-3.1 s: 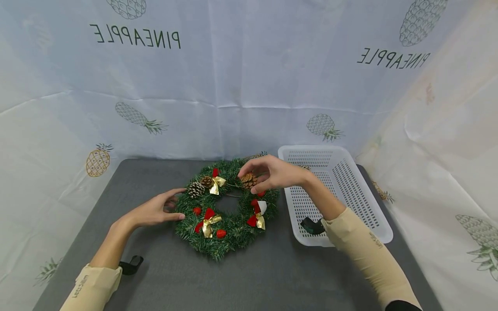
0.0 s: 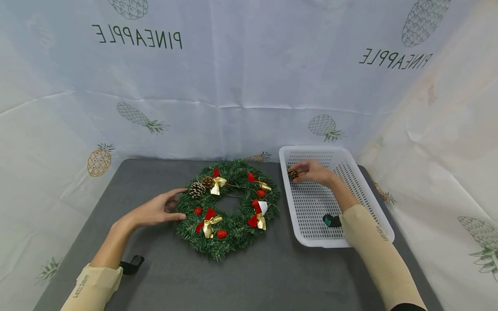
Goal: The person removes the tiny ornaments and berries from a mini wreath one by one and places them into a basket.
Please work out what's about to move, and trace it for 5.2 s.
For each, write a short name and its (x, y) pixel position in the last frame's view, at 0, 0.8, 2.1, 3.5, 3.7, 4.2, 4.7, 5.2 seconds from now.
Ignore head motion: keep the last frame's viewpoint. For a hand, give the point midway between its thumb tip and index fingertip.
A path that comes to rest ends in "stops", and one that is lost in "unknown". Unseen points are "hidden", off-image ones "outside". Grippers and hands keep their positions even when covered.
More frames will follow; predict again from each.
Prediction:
right hand: (293, 176) (294, 181) (297, 171) (285, 158) (281, 157) (270, 155) (255, 156) (240, 158)

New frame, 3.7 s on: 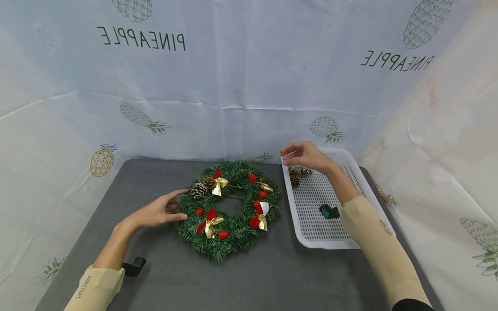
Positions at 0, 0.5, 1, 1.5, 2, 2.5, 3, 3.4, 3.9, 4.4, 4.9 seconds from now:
small brown pine cone: (209, 183) (209, 183) (209, 183) (209, 183) (209, 183) (209, 183) (209, 183) (210, 182) (212, 183) (212, 177) (221, 167)
right hand: (283, 158) (271, 156) (257, 157) (242, 159) (227, 166) (216, 172) (210, 179) (206, 182) (208, 187) (210, 181) (218, 169)

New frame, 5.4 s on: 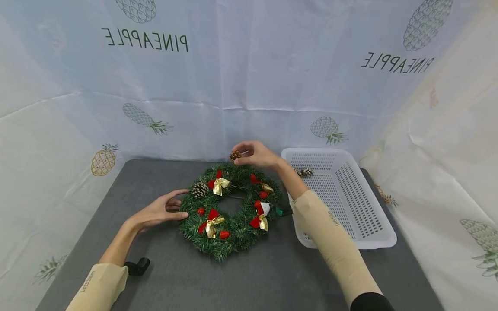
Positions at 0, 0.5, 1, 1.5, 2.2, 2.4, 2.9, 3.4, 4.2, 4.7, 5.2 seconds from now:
small brown pine cone: (235, 155) (250, 150) (270, 147) (288, 152) (305, 162) (306, 165) (309, 170) (307, 176) (308, 182) stops
right hand: (232, 157) (248, 151) (269, 147) (288, 151) (304, 162) (306, 166) (309, 172) (309, 178) (311, 183) (312, 181) (308, 168)

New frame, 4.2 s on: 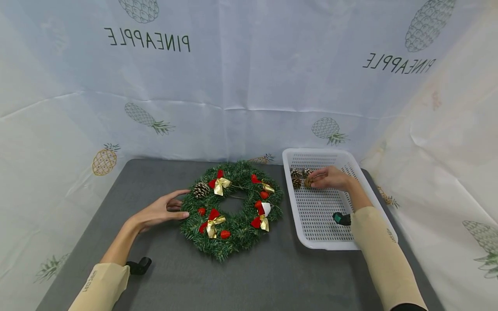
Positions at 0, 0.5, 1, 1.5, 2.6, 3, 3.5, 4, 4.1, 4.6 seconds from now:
right hand: (312, 183) (313, 181) (309, 169) (303, 160) (287, 152) (276, 152) (264, 153) (253, 156) (250, 156) (238, 162)

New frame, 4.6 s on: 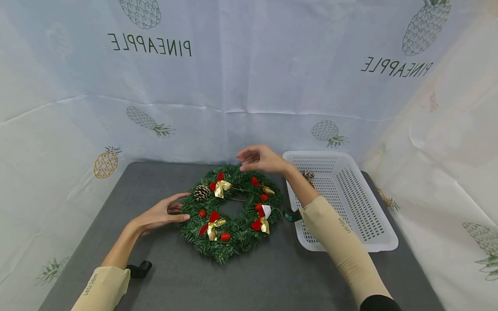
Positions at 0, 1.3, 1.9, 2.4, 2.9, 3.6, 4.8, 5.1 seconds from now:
white-tipped pine cone: (202, 193) (202, 193) (202, 193) (202, 193) (203, 192) (208, 192) (215, 181) (220, 174)
right hand: (238, 164) (215, 179) (207, 186) (201, 193) (199, 195) (205, 195) (210, 181) (215, 175)

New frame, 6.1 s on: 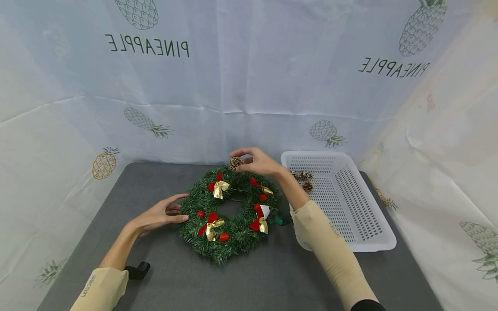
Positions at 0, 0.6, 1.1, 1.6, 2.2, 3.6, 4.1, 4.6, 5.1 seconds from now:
white-tipped pine cone: (236, 162) (247, 157) (263, 152) (281, 150) (303, 155) (320, 170) (321, 174) stops
right hand: (231, 163) (245, 157) (263, 150) (282, 147) (305, 153) (323, 167) (320, 173) (323, 172) (328, 170)

